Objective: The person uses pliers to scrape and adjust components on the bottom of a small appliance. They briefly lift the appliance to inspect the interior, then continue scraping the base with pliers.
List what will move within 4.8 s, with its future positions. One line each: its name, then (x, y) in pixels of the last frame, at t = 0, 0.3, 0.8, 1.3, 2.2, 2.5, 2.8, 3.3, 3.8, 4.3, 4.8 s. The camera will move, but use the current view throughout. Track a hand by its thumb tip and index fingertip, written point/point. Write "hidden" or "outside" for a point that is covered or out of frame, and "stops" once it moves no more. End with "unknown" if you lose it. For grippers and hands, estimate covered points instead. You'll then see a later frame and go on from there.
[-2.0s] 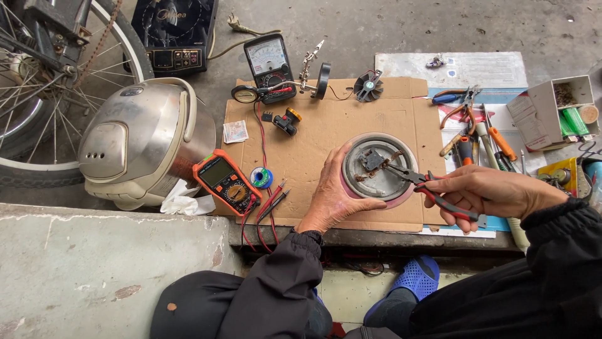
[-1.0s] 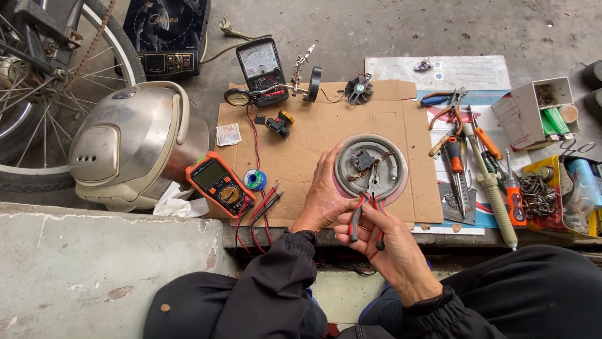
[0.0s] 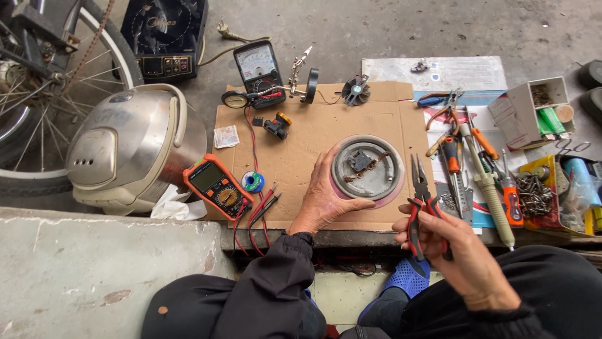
red and grey needle-nose pliers: (423, 204) (443, 205) (403, 213) (369, 226) (371, 212) (369, 209) (372, 202) (393, 183) (382, 206) (367, 206) (386, 195)
pink electric kettle with exposed heating plate: (367, 170) (373, 173) (374, 177) (352, 183) (351, 177) stops
left hand: (372, 206)/(342, 146) (378, 210)/(347, 142) (381, 208)/(352, 146) (357, 222)/(317, 163) (311, 166)/(302, 152) (315, 161)/(316, 150) (320, 154)/(325, 146) (320, 152)/(329, 147) stops
right hand: (425, 213)/(406, 214) (440, 211)/(425, 211) (404, 219)/(381, 218) (374, 228)/(356, 242) (373, 216)/(358, 232) (372, 210)/(358, 228) (375, 201)/(365, 223) (395, 182)/(403, 203) (384, 213)/(368, 224) (369, 210)/(355, 220) (389, 198)/(388, 216)

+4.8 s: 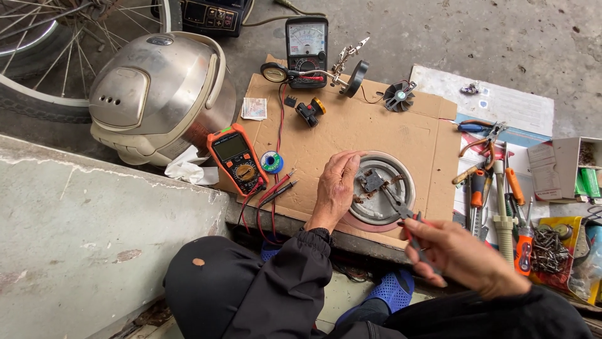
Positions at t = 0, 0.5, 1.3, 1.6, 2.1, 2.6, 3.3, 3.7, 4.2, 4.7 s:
red and grey needle-nose pliers: (409, 218) (403, 224) (381, 221) (377, 220) (419, 213) (420, 221) (389, 222) (413, 217) (416, 223) (394, 227)
right hand: (412, 222)/(406, 240) (407, 230)/(388, 237) (383, 221)/(366, 227) (377, 219)/(360, 226) (421, 219)/(419, 235) (423, 228)/(409, 240) (389, 226)/(370, 231) (416, 221)/(411, 238) (419, 230)/(405, 239) (396, 233)/(373, 232)

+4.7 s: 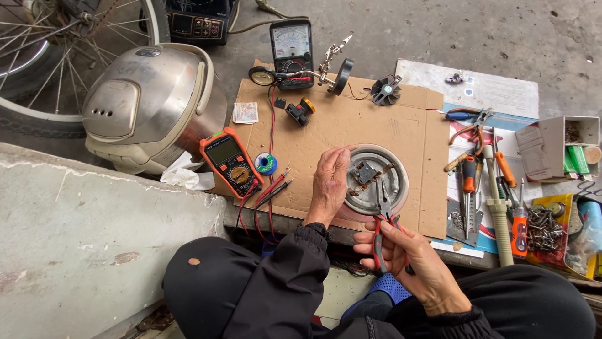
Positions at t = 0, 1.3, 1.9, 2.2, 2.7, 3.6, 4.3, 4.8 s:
red and grey needle-nose pliers: (387, 217) (416, 199) (393, 221) (378, 219) (374, 218) (407, 226) (390, 225) (416, 211)
right hand: (388, 222)/(367, 223) (419, 204)/(425, 223) (395, 229)/(377, 234) (377, 222)/(360, 226) (374, 218)/(354, 224) (410, 236)/(392, 238) (388, 224)/(373, 239) (421, 218)/(413, 233)

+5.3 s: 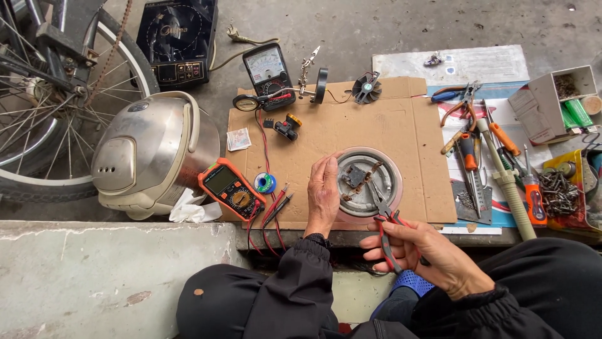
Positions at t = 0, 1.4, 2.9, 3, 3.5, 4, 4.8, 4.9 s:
red and grey needle-nose pliers: (388, 216) (404, 196) (377, 215) (383, 214) (407, 194) (388, 218) (403, 203) (407, 196)
right hand: (389, 224)/(371, 228) (406, 203)/(408, 221) (376, 217)/(362, 231) (382, 215)/(375, 234) (412, 200)/(411, 219) (391, 223)/(379, 236) (403, 210)/(405, 224) (411, 202)/(412, 220)

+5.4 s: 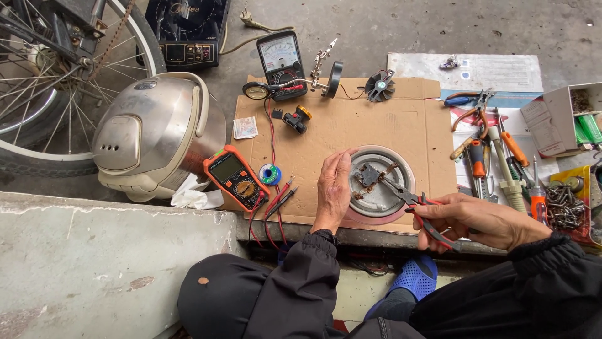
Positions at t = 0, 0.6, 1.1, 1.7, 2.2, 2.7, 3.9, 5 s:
red and grey needle-nose pliers: (418, 202) (401, 222) (390, 215) (387, 216) (386, 215) (388, 221) (395, 231) (401, 223)
right hand: (418, 206)/(419, 230) (402, 230)/(391, 243) (390, 221)/(374, 233) (386, 222)/(371, 229) (387, 223)/(371, 229) (388, 230)/(371, 236) (402, 244)/(401, 218) (408, 241)/(408, 223)

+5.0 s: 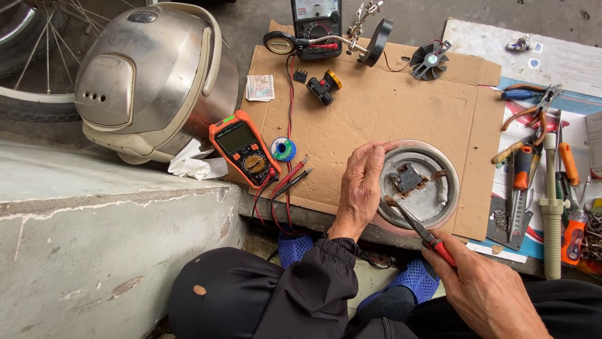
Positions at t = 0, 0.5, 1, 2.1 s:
right hand: (435, 261)/(438, 239) (429, 260)/(433, 247) (415, 282)/(427, 302) (429, 242)/(443, 268)

